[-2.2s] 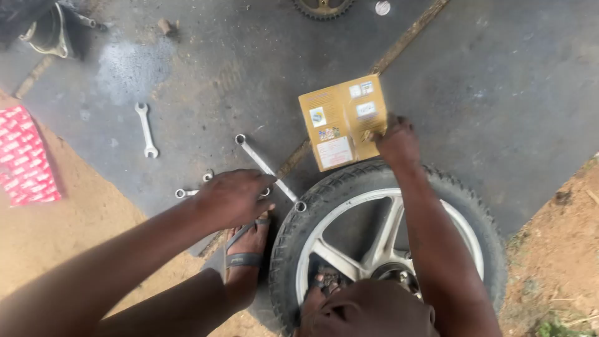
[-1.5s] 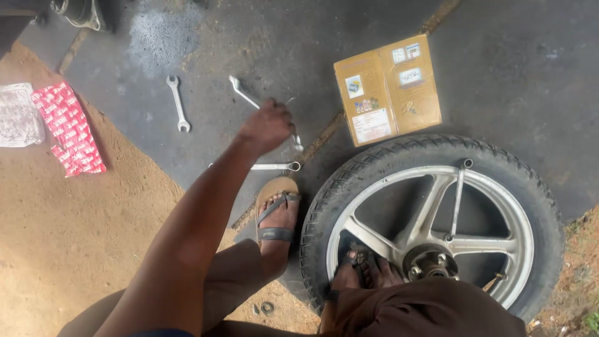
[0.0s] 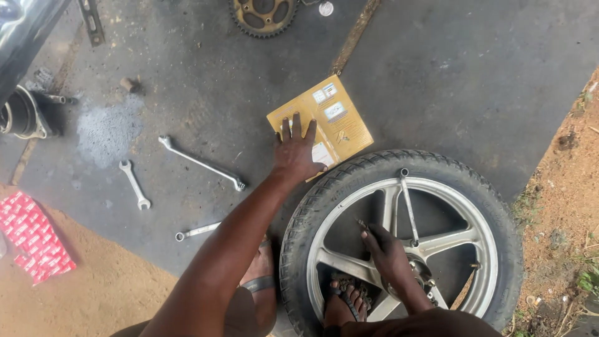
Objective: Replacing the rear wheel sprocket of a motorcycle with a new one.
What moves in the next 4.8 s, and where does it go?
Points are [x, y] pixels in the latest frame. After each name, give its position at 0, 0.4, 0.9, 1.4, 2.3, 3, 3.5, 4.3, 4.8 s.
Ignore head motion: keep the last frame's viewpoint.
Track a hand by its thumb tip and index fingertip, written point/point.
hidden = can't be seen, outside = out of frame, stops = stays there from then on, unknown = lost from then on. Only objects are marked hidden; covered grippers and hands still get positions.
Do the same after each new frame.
yellow cardboard box with labels: [320, 126] [322, 137] [349, 160] [345, 161] [346, 155] [350, 163] [347, 151] [351, 154] [366, 149]
small cutting blade: [362, 225] [374, 231] [368, 205] [359, 171] [356, 164] [356, 173] [356, 165] [356, 153] [350, 165]
left hand: [324, 167]/[309, 116] [302, 139]/[282, 115] [326, 188]/[323, 153] [329, 165]/[326, 146] [335, 163]/[325, 150] [328, 167]/[322, 153] [330, 159]/[322, 140] [332, 169]/[333, 141] [329, 157]/[346, 140]
right hand: [365, 234]/[367, 231] [370, 238]/[374, 245] [377, 213]/[377, 213] [368, 179]/[366, 171] [358, 163]/[367, 160] [347, 186]/[368, 187] [312, 207]/[339, 208] [352, 158]/[359, 168] [361, 179]/[356, 169]

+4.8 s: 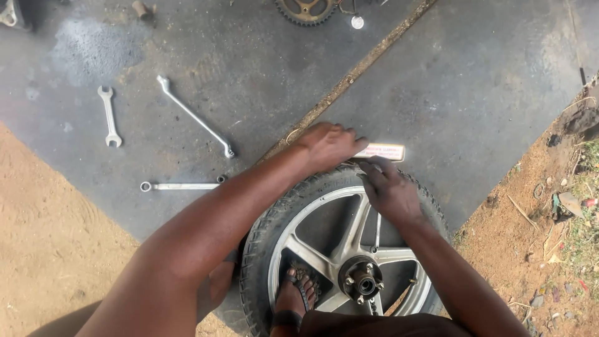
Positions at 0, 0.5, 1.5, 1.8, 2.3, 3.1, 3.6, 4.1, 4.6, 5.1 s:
yellow cardboard box with labels: [365, 151] [362, 146] [367, 154] [367, 153] [365, 143] [366, 123] [367, 117] [373, 124] [334, 212] [325, 193]
small cutting blade: [359, 161] [310, 181] hidden hidden hidden hidden hidden hidden hidden hidden
left hand: [337, 149]/[356, 137] [338, 143]/[335, 145] [346, 151]/[348, 147] [347, 148]/[339, 150] [348, 146]/[353, 132] [356, 123]/[362, 108] [360, 100]/[360, 100] [372, 107]/[363, 95] [334, 164]/[330, 163] [295, 93]/[292, 107]
right hand: [367, 176]/[365, 166] [315, 199]/[315, 181] [354, 191]/[351, 167] [360, 191]/[352, 167] [364, 184]/[355, 161] [354, 138]/[359, 134] [359, 118]/[368, 109] [376, 132]/[380, 121] [332, 196]/[340, 180] [396, 240]/[397, 230]

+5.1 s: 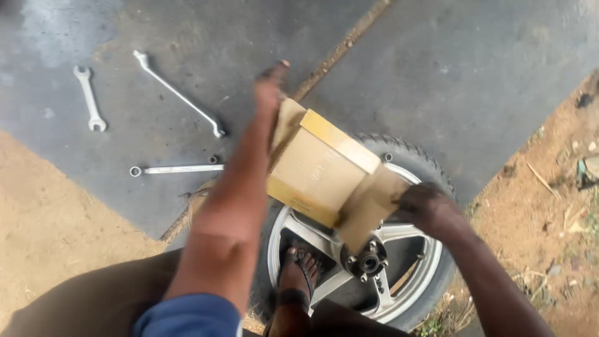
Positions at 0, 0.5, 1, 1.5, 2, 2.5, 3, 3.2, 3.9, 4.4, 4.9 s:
yellow cardboard box with labels: [321, 170] [305, 184] [315, 179] [316, 170] [310, 186] [317, 175] [362, 95] [372, 82] stops
plain brown cardboard box: [320, 168] [320, 168] [320, 168] [320, 168] [306, 177] [315, 225] [370, 164] [360, 171] [363, 164] [372, 171] [359, 149]
left hand: [287, 65]/[285, 80] [343, 116]/[330, 92] [304, 123]/[324, 104] [305, 106]/[281, 89] [279, 119]/[269, 104] [302, 106]/[302, 101] [322, 77]/[299, 49] [386, 143]/[370, 105] [375, 157]/[370, 104] [387, 166]/[379, 115] [364, 133]/[352, 89]
right hand: [393, 216]/[395, 206] [313, 214]/[308, 190] [345, 196]/[354, 180] [346, 173]/[351, 162] [303, 187]/[331, 135] [330, 237]/[356, 220] [380, 165]/[394, 166] [361, 184]/[369, 174] [380, 187]/[396, 138] [401, 139]/[408, 112] [374, 163]/[373, 147]

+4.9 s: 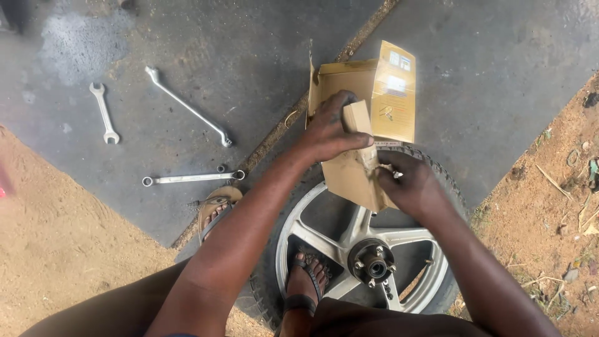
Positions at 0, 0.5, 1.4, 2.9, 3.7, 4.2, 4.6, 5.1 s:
plain brown cardboard box: [358, 159] [362, 127] [330, 130] [313, 121] [414, 91] [363, 98] stops
white plastic bag with red print: hidden hidden hidden [296, 133] [379, 82] [408, 84] [366, 102] [354, 114]
white Rolon bag with blue print: hidden hidden hidden hidden [430, 80] [392, 109] stops
left hand: [369, 143]/[358, 99] [391, 183]/[358, 104] [329, 156]/[319, 124] [279, 107]/[284, 103] [300, 109]/[289, 95] [323, 122]/[343, 98] [353, 132]/[362, 118] [345, 145]/[342, 126]
right hand: [379, 172]/[379, 156] [390, 132]/[393, 121] [334, 158]/[344, 158] [301, 163]/[299, 155] [435, 152]/[437, 149] [390, 105]/[432, 90] [363, 134]/[381, 128] [394, 54]/[402, 46]

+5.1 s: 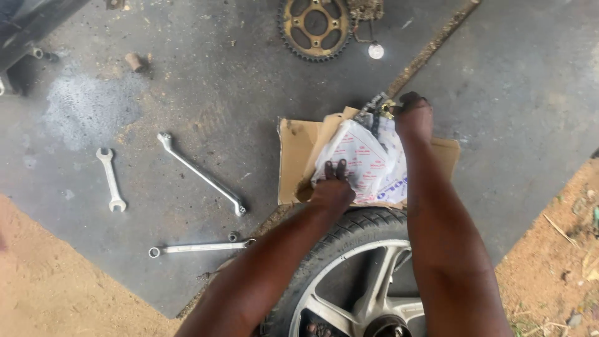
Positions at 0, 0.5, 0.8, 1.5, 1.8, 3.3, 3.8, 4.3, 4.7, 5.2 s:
plain brown cardboard box: [384, 159] [384, 159] [384, 159] [384, 159] [384, 159] [469, 162] [441, 196] [508, 180] [526, 132] [482, 195]
white plastic bag with red print: [356, 159] [356, 156] [359, 163] [349, 169] [346, 169] [345, 174] [379, 183] stops
new drive chain: [373, 110] [373, 110] [373, 110] [363, 127] [360, 133] [334, 132] [338, 127] [342, 121] stops
small gold sprocket: [388, 110] [419, 84] [399, 135] hidden hidden [339, 153] hidden hidden hidden hidden
white Rolon bag with blue print: [393, 168] [393, 168] [393, 168] [389, 155] [386, 160] [485, 225] [450, 249] [468, 266] [448, 304] [397, 248]
left hand: [346, 189]/[343, 169] [349, 187]/[346, 173] [341, 190]/[349, 179] [336, 170]/[348, 165] [333, 182]/[351, 179] [332, 171]/[333, 166] [394, 145]/[415, 147] [479, 126]/[489, 126] [525, 154]/[525, 102] [389, 234]/[370, 223]
right hand: [394, 105]/[401, 98] [405, 85]/[421, 82] [394, 136]/[400, 123] [398, 140]/[410, 125] [379, 154]/[409, 122] [516, 239]/[517, 217] [489, 272]/[493, 257] [505, 281]/[515, 249] [475, 309]/[471, 292] [447, 274]/[442, 256]

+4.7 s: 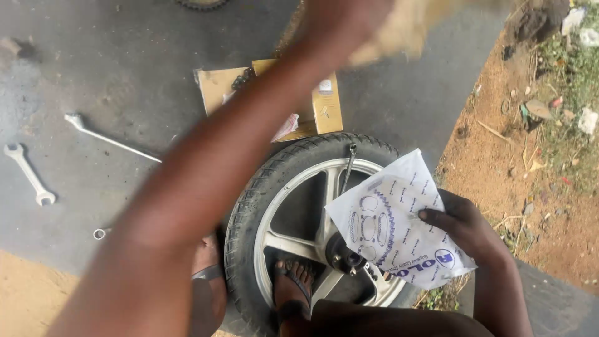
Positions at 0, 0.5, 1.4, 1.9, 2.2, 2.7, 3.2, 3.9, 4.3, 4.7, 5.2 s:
plain brown cardboard box: [407, 28] [412, 115] stops
white Rolon bag with blue print: [398, 223] [340, 187] [308, 164] [302, 155] [295, 154] [309, 78] stops
large new gold sprocket: hidden hidden hidden hidden [328, 227] [410, 215] [348, 254] [353, 249] stops
left hand: [407, 51]/outside [320, 177]/[307, 173] [291, 163]/[279, 157] [296, 156]/[287, 150] [258, 136]/[241, 153] [367, 149]/[358, 165] [336, 226]/[325, 226] [344, 225]/[334, 221] stops
right hand: [419, 219]/[417, 205] [386, 195]/[381, 181] [370, 214]/[368, 210] [341, 215]/[336, 210] [345, 222]/[342, 217] [417, 255]/[424, 242] [368, 271]/[373, 262] [371, 265]/[375, 256] [367, 268]/[372, 259] [363, 272]/[372, 260] [367, 272]/[378, 260]

